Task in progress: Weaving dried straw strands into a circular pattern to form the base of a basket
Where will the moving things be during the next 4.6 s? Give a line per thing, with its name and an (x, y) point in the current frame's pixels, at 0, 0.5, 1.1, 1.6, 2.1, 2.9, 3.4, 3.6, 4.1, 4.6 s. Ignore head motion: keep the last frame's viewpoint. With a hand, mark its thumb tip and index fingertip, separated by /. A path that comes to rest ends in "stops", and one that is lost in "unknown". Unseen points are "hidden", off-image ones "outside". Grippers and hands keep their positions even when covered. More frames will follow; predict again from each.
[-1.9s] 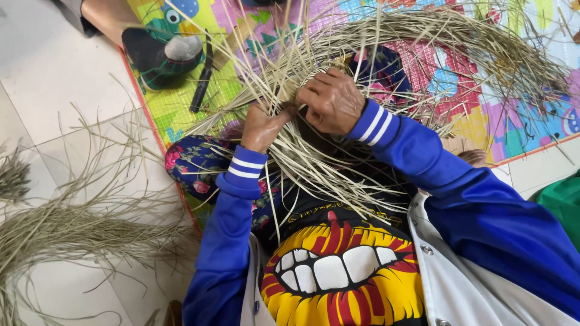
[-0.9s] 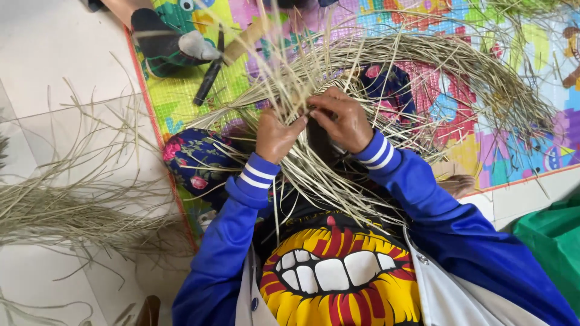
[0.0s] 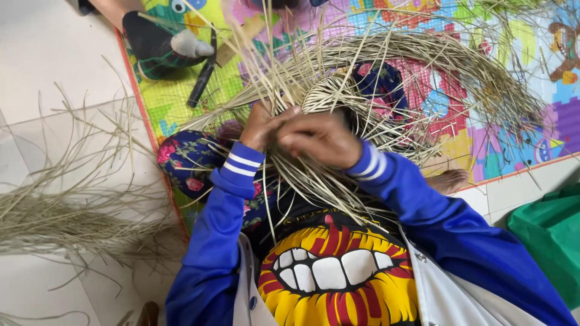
left hand: (299, 112)/(293, 114) (288, 125)/(294, 97) (285, 126)/(280, 125) (283, 120)/(278, 122) (281, 128)/(279, 129) (283, 125)/(275, 130) (286, 121)/(284, 123) (288, 120)/(285, 117) (285, 122)/(283, 119) (289, 121)/(287, 111)
right hand: (285, 140)/(278, 140) (237, 181)/(234, 175) (310, 152)/(302, 157) (293, 125)/(292, 110) (290, 129)/(289, 125) (282, 118)/(290, 113) (296, 125)/(296, 123) (290, 112)/(293, 108) (287, 119)/(295, 113) (282, 119)/(289, 109)

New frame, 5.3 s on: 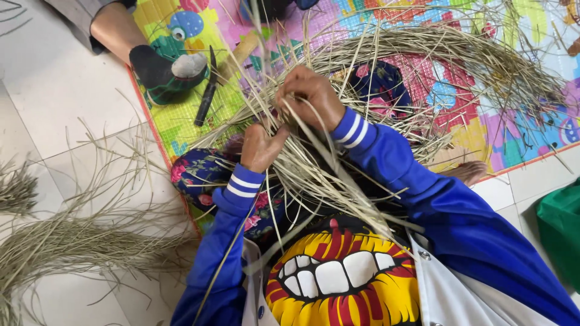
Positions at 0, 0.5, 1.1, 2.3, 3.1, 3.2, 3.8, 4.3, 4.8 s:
left hand: (286, 119)/(268, 146) (282, 120)/(281, 116) (286, 125)/(268, 117) (286, 126)/(283, 132) (287, 123)/(285, 114) (288, 121)/(284, 114) (292, 120)/(286, 116) (288, 121)/(283, 122) (288, 121)/(290, 114)
right hand: (276, 102)/(281, 101) (288, 128)/(290, 126) (279, 101)/(285, 89) (285, 113)/(289, 110) (282, 101)/(287, 101) (283, 90)/(287, 89) (304, 114)/(307, 111) (307, 114)/(313, 114) (306, 113)/(312, 111)

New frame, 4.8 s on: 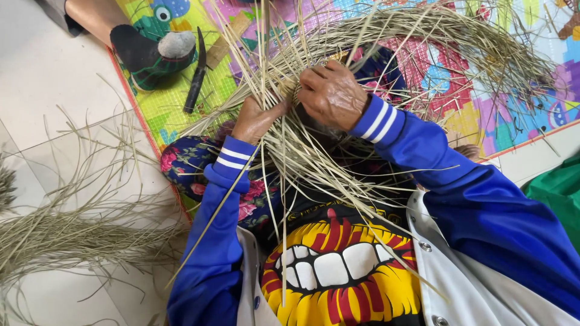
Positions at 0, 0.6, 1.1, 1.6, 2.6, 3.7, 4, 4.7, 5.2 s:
left hand: (285, 105)/(287, 98) (294, 104)/(280, 103) (263, 92)/(259, 91) (160, 100)/(161, 100) (254, 134)/(258, 132) (262, 130)/(267, 128) (257, 127)/(262, 139) (261, 131)/(265, 134) (263, 130)/(260, 112)
right hand: (303, 97)/(310, 95) (273, 22)/(268, 5) (271, 184)/(270, 180) (346, 117)/(334, 119) (293, 184)/(290, 184) (284, 113)/(276, 102) (283, 130)/(264, 118) (271, 127)/(274, 124) (262, 121)/(262, 121)

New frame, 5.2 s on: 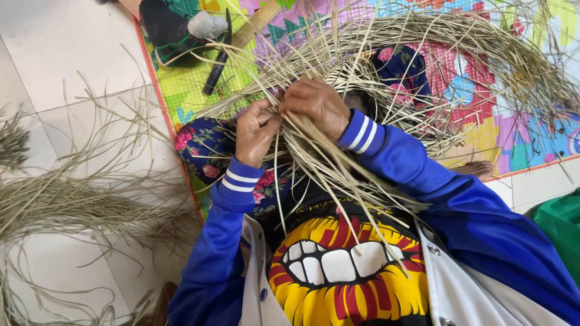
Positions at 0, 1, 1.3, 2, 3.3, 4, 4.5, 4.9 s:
left hand: (280, 119)/(280, 100) (289, 118)/(286, 111) (284, 116)/(282, 108) (289, 116)/(284, 107) (294, 114)/(295, 113) (288, 116)/(288, 112) (287, 114)/(291, 117) (290, 114)/(298, 106)
right hand: (282, 109)/(282, 109) (275, 98)/(275, 85) (287, 127)/(290, 120) (274, 100)/(281, 89) (295, 115)/(296, 117) (294, 122)/(301, 120) (303, 110)/(306, 109) (290, 99)/(293, 100)

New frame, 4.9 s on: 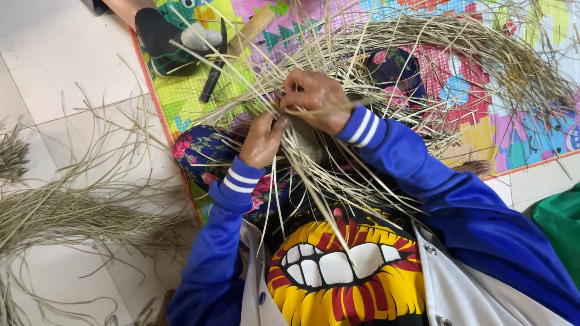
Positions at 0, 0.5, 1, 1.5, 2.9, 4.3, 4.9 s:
left hand: (285, 117)/(292, 109) (285, 120)/(286, 114) (283, 116)/(288, 120) (288, 115)/(290, 104) (293, 111)/(269, 140) (291, 94)/(299, 106) (250, 132)/(259, 139)
right hand: (284, 103)/(288, 103) (284, 116)/(287, 106) (293, 113)/(294, 114) (281, 104)/(288, 93) (282, 99)/(282, 100) (339, 136)/(359, 108) (328, 117)/(362, 80)

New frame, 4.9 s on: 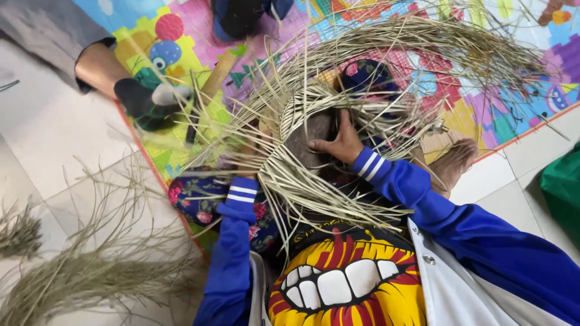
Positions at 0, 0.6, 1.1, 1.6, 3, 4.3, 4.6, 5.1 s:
partly woven straw basket on a round wooden form: (304, 129) (298, 121) (290, 130) (282, 136) (291, 133) (285, 136) (280, 140) (273, 144)
left hand: (234, 168)/(246, 172) (243, 124)/(254, 129) (229, 143)/(237, 139) (255, 207)/(226, 156) (246, 173)/(245, 157) (242, 160)/(247, 185) (238, 158)/(245, 183) (233, 159)/(240, 188)
right hand: (305, 139)/(331, 97) (297, 139)/(323, 95) (305, 148)/(313, 121) (282, 181)/(290, 160) (277, 212)/(278, 208) (287, 194)/(292, 189) (290, 200)/(293, 195) (255, 160)/(239, 146)

